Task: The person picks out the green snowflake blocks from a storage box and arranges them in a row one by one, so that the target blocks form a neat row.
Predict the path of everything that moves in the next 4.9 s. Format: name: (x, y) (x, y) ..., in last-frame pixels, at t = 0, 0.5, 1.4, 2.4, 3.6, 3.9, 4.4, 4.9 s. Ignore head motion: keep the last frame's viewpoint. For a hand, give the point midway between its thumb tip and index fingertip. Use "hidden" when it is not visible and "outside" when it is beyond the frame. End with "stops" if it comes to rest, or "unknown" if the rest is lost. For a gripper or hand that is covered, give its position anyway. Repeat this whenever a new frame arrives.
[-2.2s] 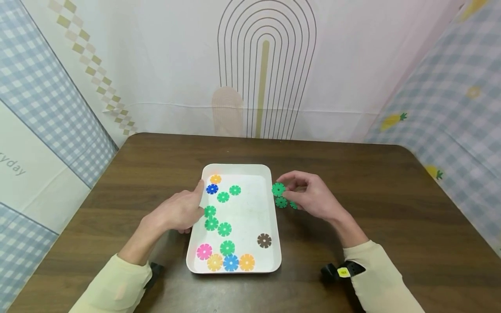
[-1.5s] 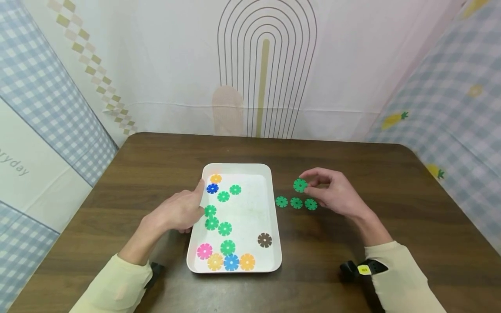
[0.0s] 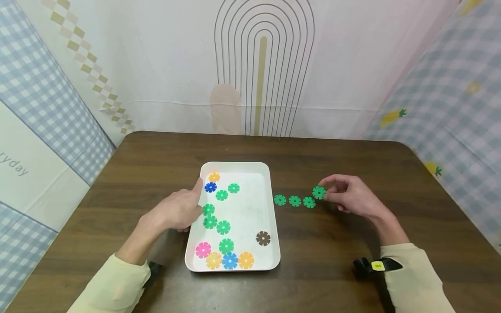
green snowflake block: (319, 192) (321, 196) (323, 202) stops
right hand: (323, 192) (325, 195) (326, 200) (328, 198) (248, 218) (239, 230) (230, 241) (229, 244)

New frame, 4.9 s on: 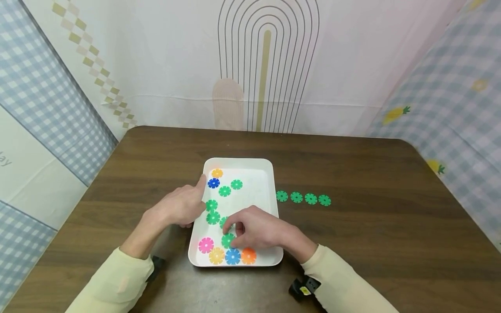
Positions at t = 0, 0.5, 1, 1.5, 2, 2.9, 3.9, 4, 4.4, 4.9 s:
green snowflake block: (229, 241) (230, 239) (228, 239) (228, 235) (248, 204) (297, 189) (326, 185) (328, 184) (331, 189) (335, 192)
right hand: (230, 240) (230, 240) (230, 240) (231, 235) (252, 206) (301, 189) (329, 184) (331, 184) (334, 188) (338, 190)

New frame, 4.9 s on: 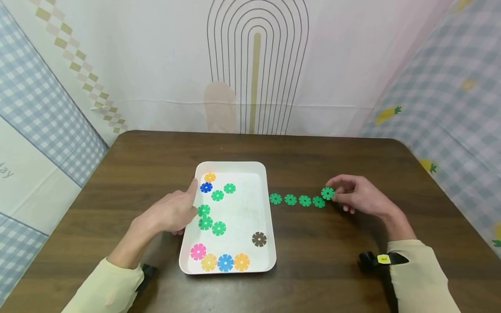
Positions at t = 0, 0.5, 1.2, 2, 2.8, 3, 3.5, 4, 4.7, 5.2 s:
green snowflake block: (328, 193) (332, 196) (332, 200) stops
right hand: (331, 192) (336, 195) (336, 199) (336, 200) (297, 191) (284, 192) (252, 202) (227, 220) (223, 226) (221, 228)

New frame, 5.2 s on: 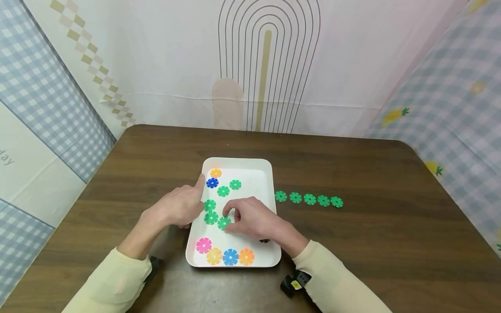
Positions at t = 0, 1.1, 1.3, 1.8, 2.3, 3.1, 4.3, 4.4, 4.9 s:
green snowflake block: (224, 223) (225, 223) (225, 222) (226, 211) (239, 199) (274, 186) (320, 179) (320, 180) (327, 183)
right hand: (227, 224) (228, 222) (228, 222) (229, 213) (243, 199) (277, 188) (322, 180) (324, 180) (330, 183)

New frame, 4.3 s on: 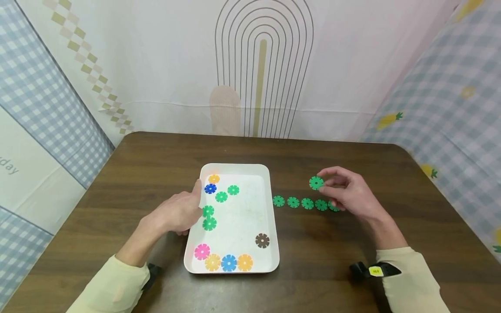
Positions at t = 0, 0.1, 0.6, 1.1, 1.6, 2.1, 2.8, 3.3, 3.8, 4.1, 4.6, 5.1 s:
green snowflake block: (316, 183) (317, 183) (323, 186) (329, 190) (333, 195) (339, 197) (348, 203) stops
right hand: (319, 183) (320, 184) (326, 186) (332, 190) (337, 194) (343, 195) (352, 201) (352, 203) (352, 202) (352, 202) (347, 193) (316, 183)

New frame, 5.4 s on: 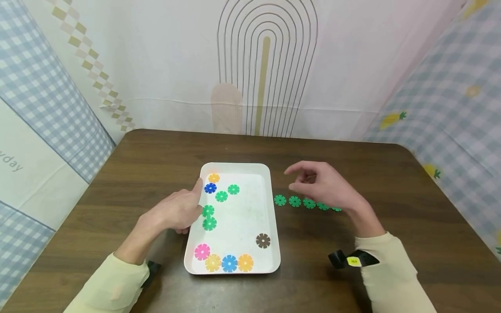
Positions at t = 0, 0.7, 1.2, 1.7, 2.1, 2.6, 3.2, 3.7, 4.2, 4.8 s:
green snowflake block: (210, 223) (210, 223) (210, 223) (210, 223) (210, 223) (209, 224) (213, 224) (214, 225) (217, 222) (242, 201)
right hand: (290, 182) (239, 203) (222, 214) (216, 221) (213, 223) (212, 222) (216, 223) (216, 224) (220, 222) (246, 200)

